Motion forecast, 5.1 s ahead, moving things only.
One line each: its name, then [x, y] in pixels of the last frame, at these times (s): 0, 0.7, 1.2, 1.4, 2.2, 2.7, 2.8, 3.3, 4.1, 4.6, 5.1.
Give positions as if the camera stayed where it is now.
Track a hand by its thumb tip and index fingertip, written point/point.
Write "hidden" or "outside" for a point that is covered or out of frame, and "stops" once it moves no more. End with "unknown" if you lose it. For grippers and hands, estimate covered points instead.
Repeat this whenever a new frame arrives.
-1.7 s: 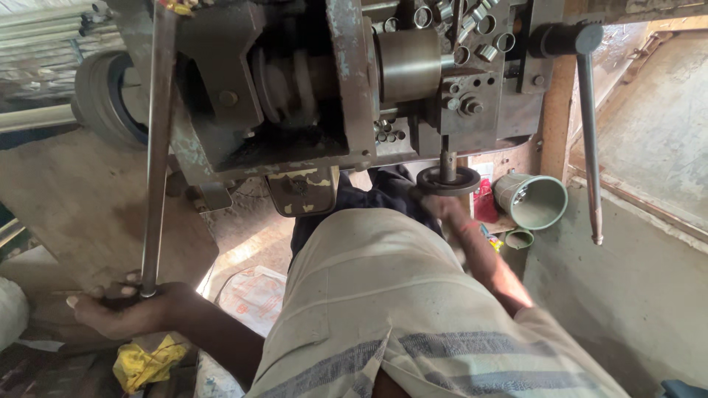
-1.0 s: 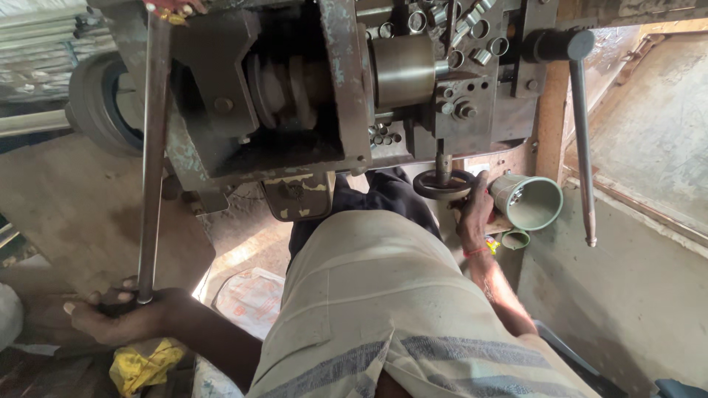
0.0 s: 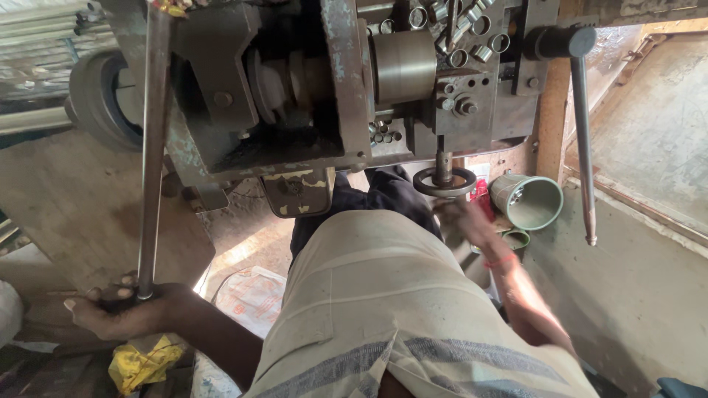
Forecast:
left hand: [114, 281]/[71, 303] [119, 294]/[90, 299] [111, 283]/[70, 301] [74, 310]/[88, 289] [73, 311]/[86, 288] [111, 281]/[73, 301] [118, 279]/[78, 296] [67, 307]/[95, 297] [104, 289]/[73, 289] [137, 288]/[96, 308] [90, 309]/[94, 291]
right hand: [448, 209]/[438, 204] [463, 193]/[454, 183] [489, 174]/[460, 173] [497, 168]/[465, 174] [460, 202]/[447, 200] [412, 187]/[414, 182] [431, 198]/[426, 188] [467, 185]/[451, 186] [413, 192]/[408, 182] [442, 192]/[430, 187] [464, 191]/[457, 180]

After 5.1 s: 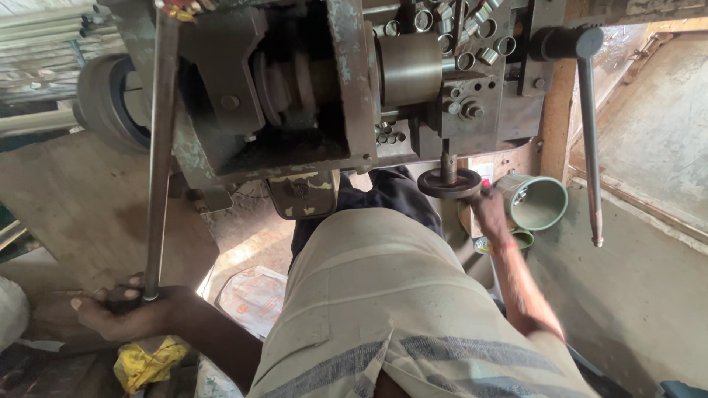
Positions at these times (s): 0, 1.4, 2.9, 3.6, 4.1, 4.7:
left hand: [90, 311]/[93, 293] [82, 297]/[84, 285] [71, 309]/[95, 292] [76, 306]/[96, 293] [77, 314]/[100, 293] [74, 315]/[92, 293]
right hand: [463, 191]/[456, 179] [466, 192]/[457, 191] [497, 171]/[464, 174] [470, 197]/[461, 203] [430, 187]/[429, 180] [453, 182]/[441, 195]

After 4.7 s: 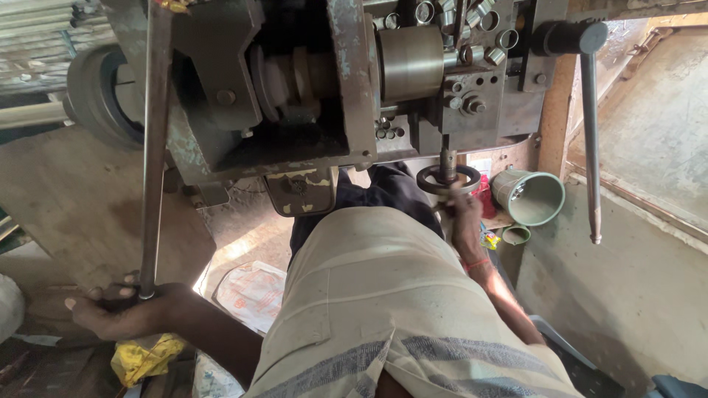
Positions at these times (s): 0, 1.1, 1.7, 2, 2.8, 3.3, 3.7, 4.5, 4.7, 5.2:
left hand: [75, 315]/[93, 292] [78, 311]/[103, 294] [76, 307]/[107, 295] [76, 312]/[105, 297] [87, 309]/[109, 291] [76, 307]/[105, 296] [96, 305]/[116, 288] [77, 312]/[84, 287] [109, 297]/[82, 296] [121, 279]/[82, 301]
right hand: [456, 181]/[443, 194] [458, 198]/[450, 201] [431, 201]/[425, 195] [431, 186]/[428, 180] [452, 184]/[447, 188] [437, 207]/[430, 204] [432, 190]/[425, 183] [493, 174]/[464, 171] [497, 170]/[465, 172] [434, 178]/[432, 170]

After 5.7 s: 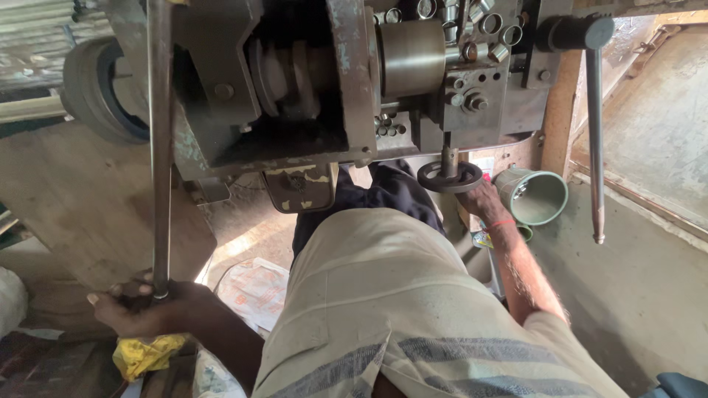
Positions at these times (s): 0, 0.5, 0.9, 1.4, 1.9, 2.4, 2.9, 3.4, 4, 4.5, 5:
long steel lever: [160, 146] [146, 145] [148, 147] [151, 144] stops
left hand: [137, 282]/[99, 295] [95, 299]/[65, 295] [107, 293]/[80, 292] [91, 299]/[80, 296] [101, 280]/[67, 285] [74, 303]/[101, 288] [77, 308]/[85, 285] [75, 312]/[94, 289] [91, 295]/[86, 286] [67, 308]/[94, 287] [95, 287]/[64, 288]
right hand: [451, 182]/[437, 177] [444, 177]/[439, 176] [492, 169]/[462, 169] [456, 179]/[443, 189] [433, 202]/[430, 197] [427, 194]/[424, 185] [473, 175]/[449, 182] [490, 167]/[462, 177] [435, 199]/[436, 196] [423, 196]/[428, 184] [468, 176]/[453, 192]

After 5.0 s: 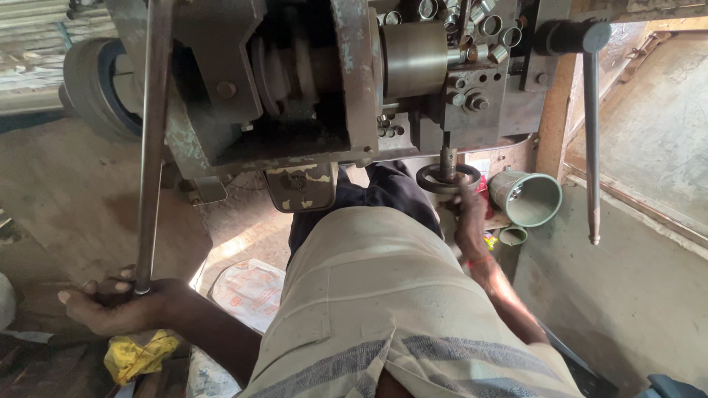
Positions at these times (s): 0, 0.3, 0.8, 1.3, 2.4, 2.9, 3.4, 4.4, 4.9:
left hand: [92, 286]/[60, 288] [71, 307]/[93, 289] [68, 311]/[90, 289] [130, 285]/[102, 288] [68, 306]/[92, 289] [72, 307]/[100, 292] [92, 299]/[78, 291] [75, 309]/[102, 289] [71, 308]/[100, 295]
right hand: [465, 178]/[450, 194] [501, 168]/[466, 169] [412, 185]/[412, 182] [439, 189]/[419, 180] [497, 171]/[465, 172] [429, 191]/[432, 194] [426, 197]/[419, 190] [478, 177]/[457, 180] [492, 171]/[466, 189]

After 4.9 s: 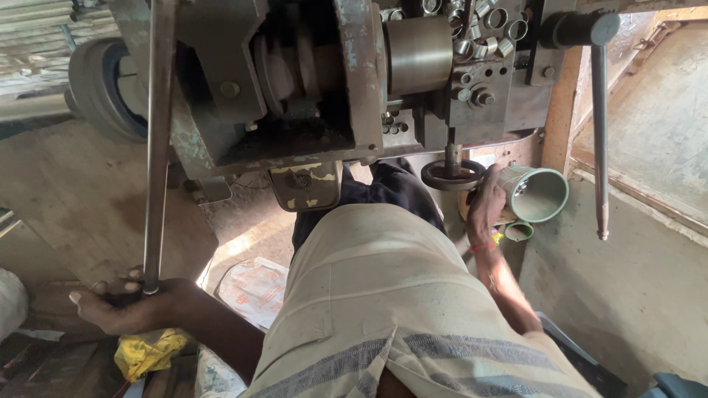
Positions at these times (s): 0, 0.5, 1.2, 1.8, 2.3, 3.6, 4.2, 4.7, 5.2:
long steel lever: [157, 143] [155, 145] [162, 143] [156, 144] [160, 144] [158, 142] [159, 142] [158, 141] [171, 143]
left hand: [74, 304]/[103, 290] [72, 304]/[102, 290] [105, 285]/[82, 287] [70, 305]/[99, 288] [77, 305]/[102, 283] [69, 304]/[95, 288] [71, 300]/[100, 288] [70, 302]/[100, 287] [106, 301]/[122, 279]
right hand: [497, 169]/[470, 187] [467, 193]/[458, 196] [461, 197]/[451, 181] [500, 170]/[466, 169] [457, 182]/[447, 186] [432, 181]/[431, 175] [501, 165]/[472, 169] [438, 173]/[439, 167] [459, 184]/[446, 177]

